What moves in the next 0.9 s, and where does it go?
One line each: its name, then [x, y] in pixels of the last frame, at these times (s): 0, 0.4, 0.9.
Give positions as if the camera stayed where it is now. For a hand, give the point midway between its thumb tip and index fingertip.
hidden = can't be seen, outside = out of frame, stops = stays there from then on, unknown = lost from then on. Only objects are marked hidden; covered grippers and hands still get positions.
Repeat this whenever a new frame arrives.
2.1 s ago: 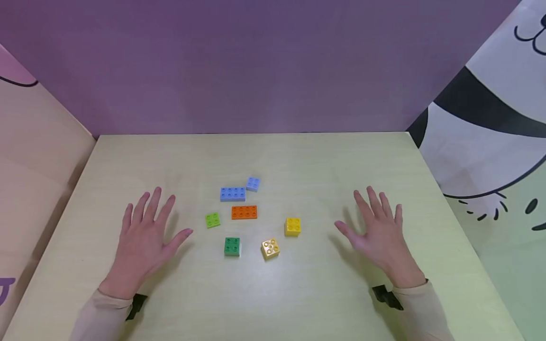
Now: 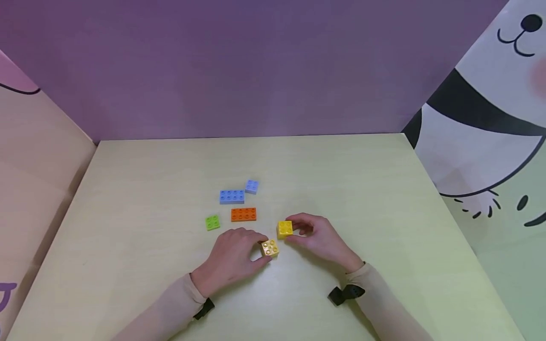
yellow square brick: [270, 248] [269, 244] [274, 227]
left hand: [280, 248] [282, 244] [283, 226]

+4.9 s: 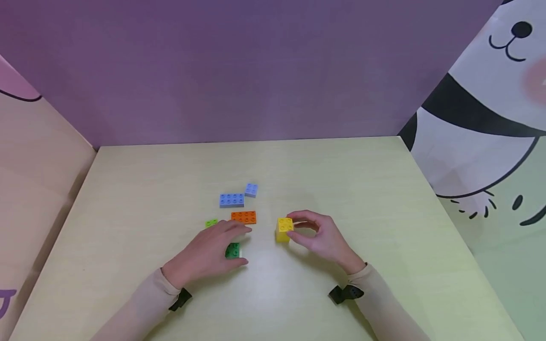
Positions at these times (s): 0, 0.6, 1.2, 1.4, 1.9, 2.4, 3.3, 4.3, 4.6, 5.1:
dark green square brick: [233, 250] [232, 251] [235, 245] [238, 240] [246, 232] [258, 223] [282, 221] stops
left hand: [261, 243] [248, 251] [250, 242] [253, 239] [262, 229] [272, 222] [295, 220] stops

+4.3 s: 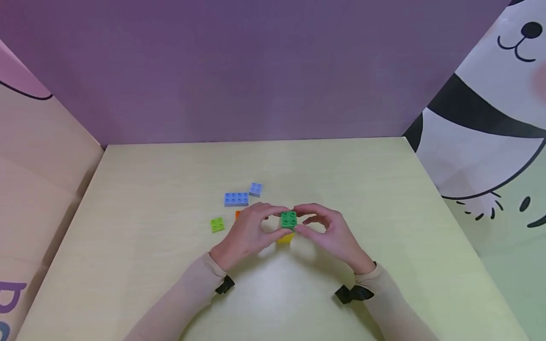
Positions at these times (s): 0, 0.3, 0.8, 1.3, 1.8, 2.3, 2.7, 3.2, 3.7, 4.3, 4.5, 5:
orange long brick: [238, 215] [238, 215] [238, 215] [238, 215] [242, 215] [247, 217] [246, 216] [243, 215] [244, 213] [248, 209] [251, 212] [264, 219]
left hand: [300, 221] [301, 221] [297, 223] [262, 215] [258, 214] [262, 215] [261, 215] [260, 213] [262, 212] [265, 211] [268, 212] [278, 215]

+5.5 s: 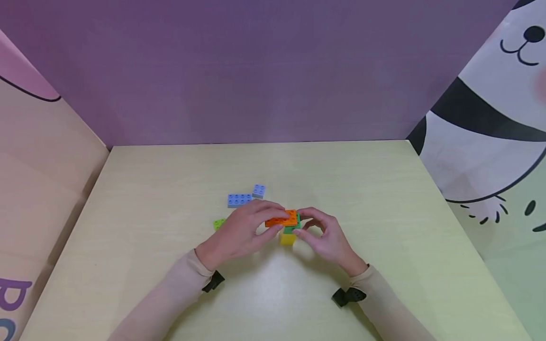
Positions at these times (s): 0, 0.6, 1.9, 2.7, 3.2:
left hand: [294, 222] [299, 223] [300, 222] [299, 214] [260, 211]

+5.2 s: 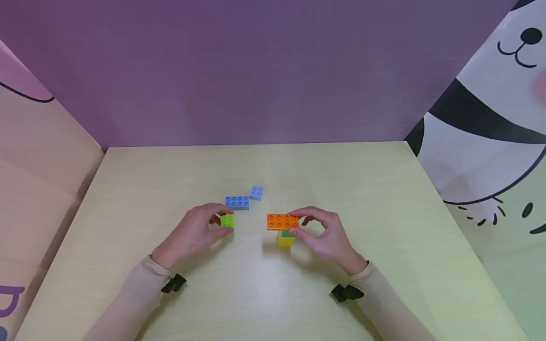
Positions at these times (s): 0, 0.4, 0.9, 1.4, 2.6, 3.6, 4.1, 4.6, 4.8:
lime green square brick: [228, 221] [238, 221] [247, 220] [254, 220] stops
left hand: [245, 221] [256, 222] [265, 219] [271, 221] [279, 221] stops
right hand: [300, 221] [300, 223] [300, 222] [301, 221] [301, 221] [299, 221] [297, 208] [297, 215] [296, 217]

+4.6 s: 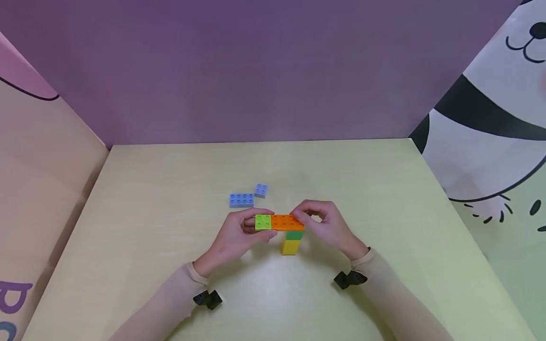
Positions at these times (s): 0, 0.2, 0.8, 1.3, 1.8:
right hand: [303, 215] [302, 217] [298, 207] [270, 199] [258, 202]

